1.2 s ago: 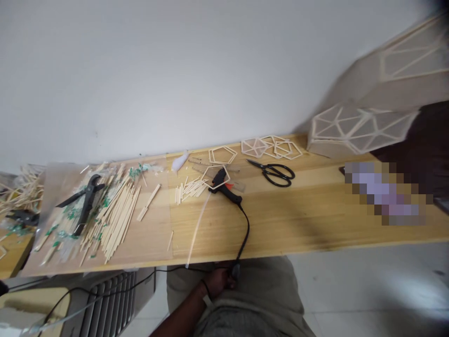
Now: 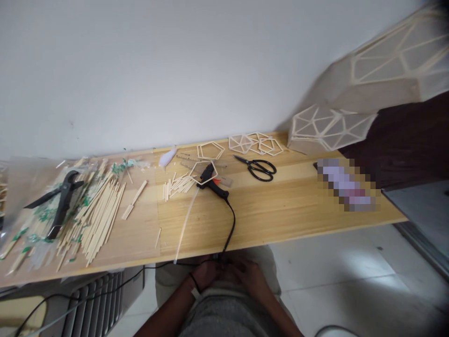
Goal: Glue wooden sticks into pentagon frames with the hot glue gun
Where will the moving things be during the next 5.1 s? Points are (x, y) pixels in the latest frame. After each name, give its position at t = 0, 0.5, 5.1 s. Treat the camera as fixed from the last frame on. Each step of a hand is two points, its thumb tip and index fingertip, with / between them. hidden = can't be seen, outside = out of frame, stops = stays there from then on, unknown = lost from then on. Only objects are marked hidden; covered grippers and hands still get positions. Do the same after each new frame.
right hand: (230, 263)/(226, 265) (225, 259)/(219, 257) unknown

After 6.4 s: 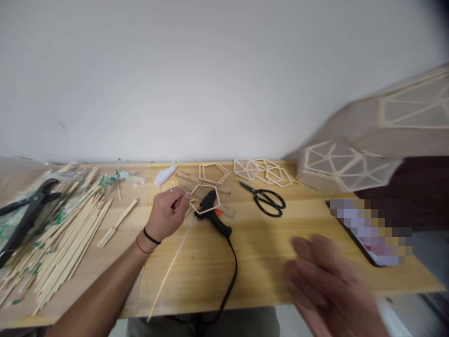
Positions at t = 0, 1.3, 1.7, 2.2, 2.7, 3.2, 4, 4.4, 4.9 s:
wooden stick pentagon frame: (204, 199) (204, 199) (204, 199) (204, 199) (204, 199) (204, 199) (207, 200) (209, 185) (206, 195)
left hand: (189, 196)/(180, 212) (209, 231)/(201, 230) (206, 213)/(202, 223) (214, 218)/(204, 222) (215, 219)/(209, 213) (206, 208)/(205, 204) (204, 217)/(204, 218) (193, 194)/(185, 190) (194, 192)/(193, 195)
right hand: (300, 261)/(337, 289) (203, 250)/(214, 237) (219, 221)/(221, 213) (232, 219)/(227, 212) (235, 212)/(226, 208) (216, 224)/(222, 220) (217, 199)/(222, 210) (220, 191)/(225, 198) (225, 188)/(222, 198)

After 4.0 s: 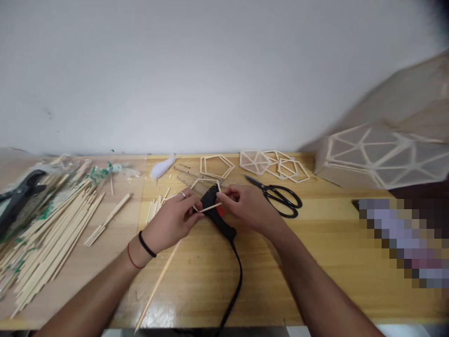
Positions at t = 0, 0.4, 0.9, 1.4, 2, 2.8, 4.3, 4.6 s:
wooden stick pentagon frame: (205, 195) (206, 177) (202, 188) (205, 193) (206, 196) (207, 220) (190, 220) (238, 206)
left hand: (201, 213)/(201, 215) (188, 188)/(178, 183) (187, 184)/(187, 188) (193, 188)/(190, 187) (191, 188)/(191, 185) (191, 191)/(186, 207) (210, 206)/(205, 212) (204, 201)/(195, 213)
right hand: (216, 193)/(222, 206) (219, 183)/(225, 192) (224, 179)/(221, 192) (224, 178)/(221, 197) (223, 178)/(223, 198) (215, 189)/(225, 212) (204, 196)/(210, 217) (227, 182)/(232, 203)

